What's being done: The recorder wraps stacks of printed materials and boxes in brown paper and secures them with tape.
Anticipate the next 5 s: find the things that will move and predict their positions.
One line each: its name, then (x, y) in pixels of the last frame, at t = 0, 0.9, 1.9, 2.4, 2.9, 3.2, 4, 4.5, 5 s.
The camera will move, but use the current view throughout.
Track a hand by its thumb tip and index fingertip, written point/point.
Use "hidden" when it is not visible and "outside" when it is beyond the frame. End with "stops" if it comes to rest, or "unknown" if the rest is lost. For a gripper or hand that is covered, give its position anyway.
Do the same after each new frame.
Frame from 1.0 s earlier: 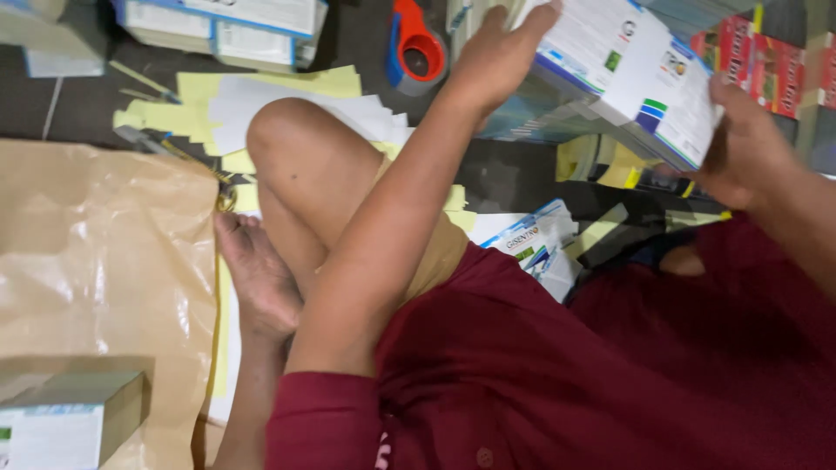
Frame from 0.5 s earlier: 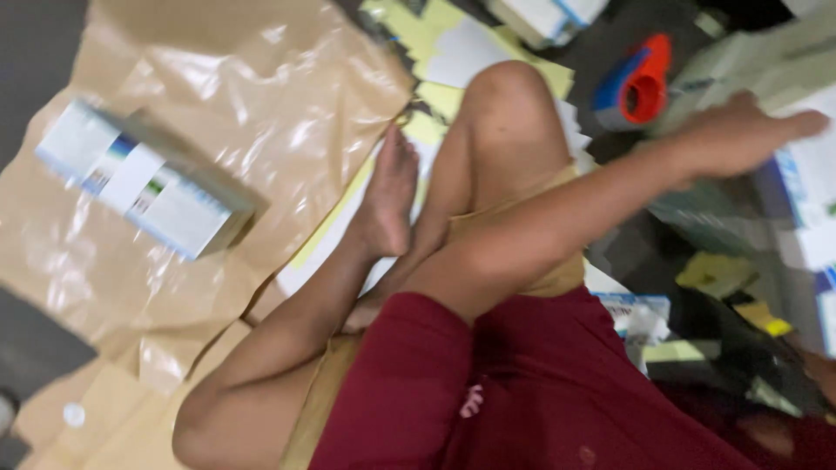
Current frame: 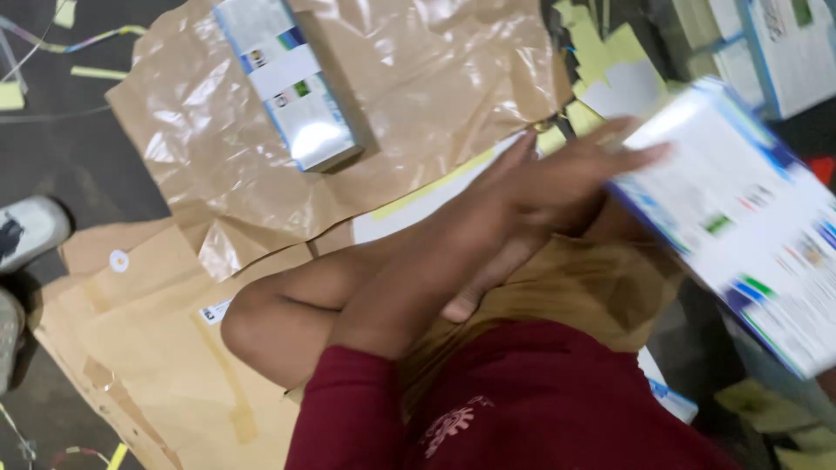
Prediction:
banded stack of printed cartons with green edges: (738, 228) (456, 45) (450, 44) (456, 19) (364, 34) (364, 33) (375, 38) (374, 69) (376, 66)
banded stack of white and blue printed cartons: (287, 81) (287, 81) (287, 81) (287, 81) (287, 81) (287, 81) (287, 81) (312, 99) (314, 93)
left hand: (664, 155)/(642, 131) (444, 116)/(358, 65) (429, 117)/(359, 75) (451, 120)/(386, 98) (400, 99)/(394, 96) (399, 94)/(394, 94) (415, 119)/(409, 121) (274, 89)/(294, 98) (288, 86)/(297, 88)
right hand: (806, 252)/(761, 226) (513, 53)/outside (511, 38)/outside (530, 13)/outside outside outside outside (387, 23)/(380, 44) (377, 28)/(372, 52)

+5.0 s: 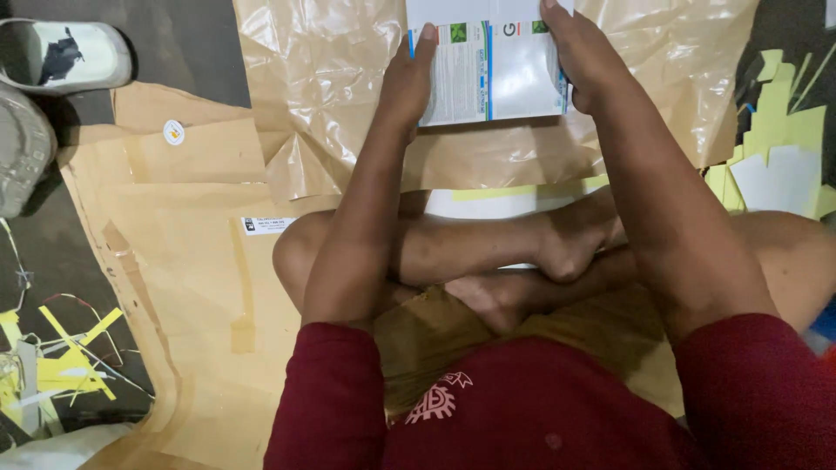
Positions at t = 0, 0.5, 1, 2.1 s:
banded stack of printed cartons with green edges: (526, 46) (519, 16) (524, 8) hidden
banded stack of white and blue printed cartons: (449, 50) (442, 19) (447, 15) (427, 4)
glossy brown wrapping paper sheet: (490, 85) (486, 57) (396, 55) (408, 43)
left hand: (427, 30)/(424, 31) (438, 14)/(431, 10) (448, 15)/(435, 5) (453, 12)/(443, 18)
right hand: (552, 4)/(527, 26) (718, 36)/(746, 27) (557, 22)/outside (468, 19)/(468, 13)

